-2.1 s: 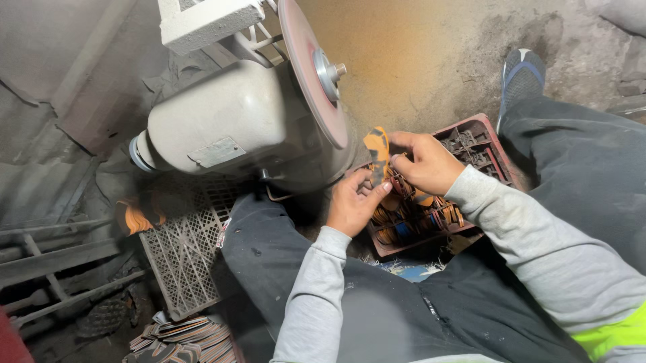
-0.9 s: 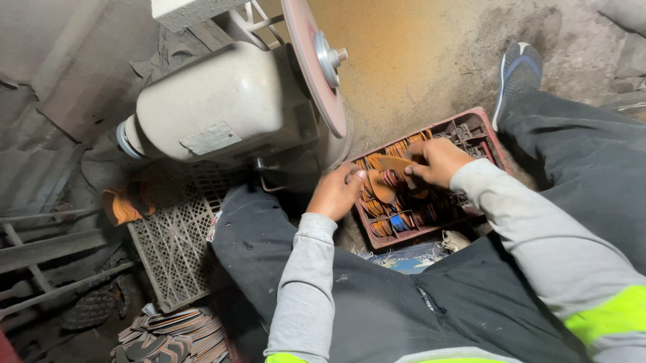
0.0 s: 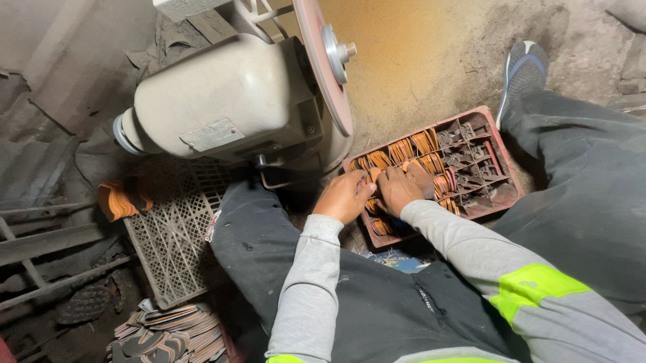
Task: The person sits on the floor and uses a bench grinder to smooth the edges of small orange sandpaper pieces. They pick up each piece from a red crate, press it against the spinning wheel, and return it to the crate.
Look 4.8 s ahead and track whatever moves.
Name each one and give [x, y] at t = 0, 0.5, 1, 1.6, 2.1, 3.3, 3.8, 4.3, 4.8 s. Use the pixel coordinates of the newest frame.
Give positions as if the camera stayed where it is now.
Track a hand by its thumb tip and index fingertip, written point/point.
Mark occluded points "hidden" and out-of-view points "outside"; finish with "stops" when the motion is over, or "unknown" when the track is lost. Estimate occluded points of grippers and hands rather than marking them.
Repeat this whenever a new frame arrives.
curved orange sandpaper piece: [376, 176] [373, 145] [368, 134] [356, 136] [359, 120] [358, 129] [375, 160] [357, 118] [382, 158]
left hand: [373, 186]/[363, 173] [378, 176]/[355, 149] [375, 170]/[362, 144] [368, 166]/[363, 145] [369, 153]/[365, 138] [365, 163]/[359, 135] [379, 188]/[364, 162] [368, 152]/[364, 134] [389, 187]/[377, 168]
right hand: [380, 201]/[381, 180] [374, 166]/[380, 144] [374, 158]/[371, 122] [379, 153]/[356, 123] [380, 140]/[359, 108] [377, 147]/[355, 111] [400, 159]/[378, 140] [378, 137]/[355, 103] [389, 179]/[378, 154]

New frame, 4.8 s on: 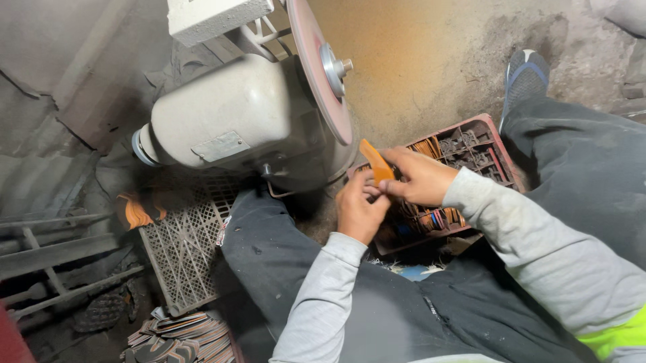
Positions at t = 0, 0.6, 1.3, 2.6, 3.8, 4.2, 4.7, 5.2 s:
curved orange sandpaper piece: [378, 163] [374, 141] [356, 148] [351, 126] [355, 145] [388, 177] hidden hidden
left hand: [388, 192]/[376, 174] [382, 162]/[378, 147] [369, 168]/[374, 161] [361, 154]/[364, 148] [367, 166]/[367, 149] [373, 183]/[367, 158] [375, 195]/[367, 175] [374, 195]/[367, 176]
right hand: [387, 184]/[376, 160] [387, 136]/[377, 124] [385, 155]/[361, 136] [377, 140]/[354, 120] [375, 155]/[361, 142] [410, 175]/[408, 172] [429, 192]/[439, 184] [391, 208]/[386, 190]

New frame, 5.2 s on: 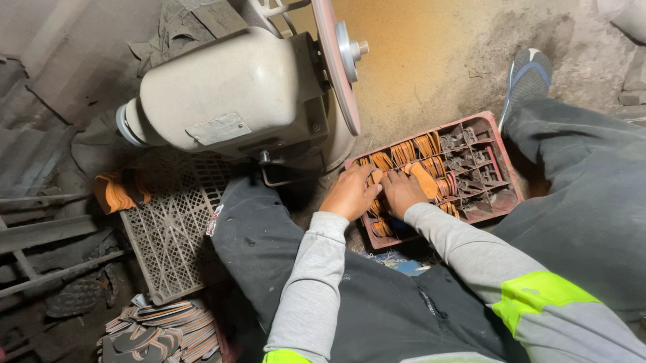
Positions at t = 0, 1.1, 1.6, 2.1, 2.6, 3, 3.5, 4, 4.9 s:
curved orange sandpaper piece: [378, 177] [365, 115] [381, 143] [364, 111] [378, 137] [366, 111] [399, 156] [380, 135] [373, 132]
left hand: [378, 188]/[371, 168] [369, 146]/[373, 137] [380, 170]/[372, 153] [368, 144]/[372, 132] [383, 164]/[378, 148] [367, 145]/[372, 136] [394, 188]/[375, 191] [390, 162]/[386, 141] [384, 160]/[380, 136]
right hand: [390, 201]/[385, 183] [380, 131]/[365, 101] [398, 142]/[382, 129] [384, 132]/[362, 100] [397, 146]/[383, 128] [384, 129]/[367, 102] [403, 164]/[400, 147] [395, 125]/[380, 119] [397, 144]/[373, 123]

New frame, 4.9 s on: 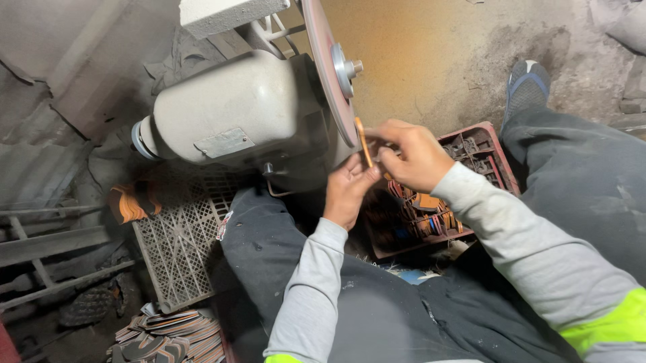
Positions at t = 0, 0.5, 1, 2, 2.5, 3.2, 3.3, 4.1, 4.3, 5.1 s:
curved orange sandpaper piece: [363, 142] [372, 166] [354, 128] [384, 143] [355, 125] [382, 170] [381, 181] hidden hidden hidden
left hand: [378, 168]/[375, 145] [386, 186]/[378, 166] [366, 156]/[371, 144] [395, 185]/[377, 161] [365, 155]/[367, 145] [375, 195]/[369, 179] [378, 190]/[376, 176] [377, 195]/[369, 178] stops
right hand: [389, 153]/[366, 133] [398, 167]/[375, 157] [377, 143]/[354, 120] [391, 160]/[397, 149] [378, 144]/[359, 113] [412, 160]/[396, 129] [405, 182]/[393, 169] [430, 188]/[434, 180] [415, 192]/[415, 179] [385, 210]/[384, 190]

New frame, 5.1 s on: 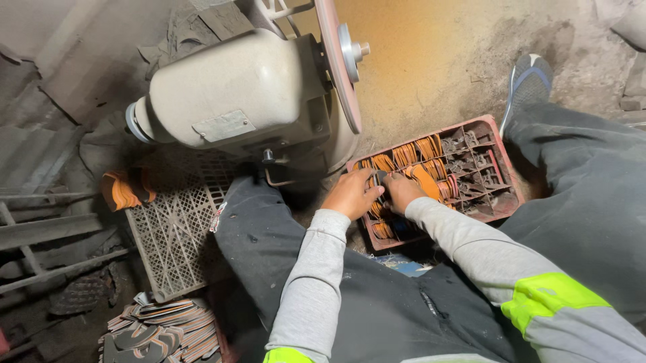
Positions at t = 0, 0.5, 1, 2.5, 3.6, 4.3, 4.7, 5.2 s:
curved gray piece with orange edge: [381, 179] [392, 134] [374, 127] [391, 147] hidden [367, 108] [376, 139] [366, 112]
left hand: [381, 189]/[371, 171] [392, 175]/[379, 145] [382, 155]/[380, 138] [391, 178]/[375, 152] [384, 173]/[360, 155] [371, 135]/[385, 129] [381, 164]/[377, 159] [372, 145]/[384, 135]
right hand: [386, 204]/[386, 184] [390, 164]/[394, 129] [388, 143]/[373, 109] [406, 149]/[391, 127] [410, 152]/[403, 128] [389, 123]/[368, 93] [406, 142]/[380, 132] [388, 132]/[367, 101]

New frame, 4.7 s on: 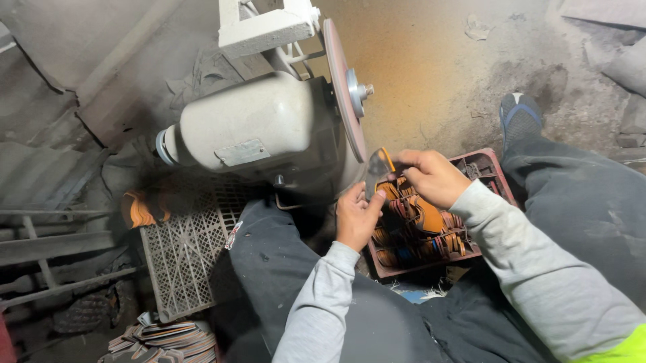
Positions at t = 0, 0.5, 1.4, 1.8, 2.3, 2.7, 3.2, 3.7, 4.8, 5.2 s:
curved gray piece with orange edge: [378, 169] [368, 146] [365, 148] [374, 173] [364, 143] [367, 168] [376, 172] [377, 157] [387, 159] [373, 151]
left hand: [382, 192]/[379, 187] [374, 174]/[385, 165] [370, 175]/[380, 166] [375, 196]/[363, 191] [370, 173]/[379, 170] [378, 191]/[384, 192] [371, 194]/[361, 181] [382, 184]/[388, 181] [399, 197]/[375, 171] [380, 179]/[374, 166]
right hand: [406, 172]/[381, 162] [389, 163]/[370, 135] [383, 164]/[366, 132] [405, 186]/[382, 170] [383, 162]/[368, 133] [389, 181]/[371, 154] [406, 165]/[392, 162] [391, 163]/[375, 145] [395, 173]/[401, 164] [390, 162]/[376, 139]

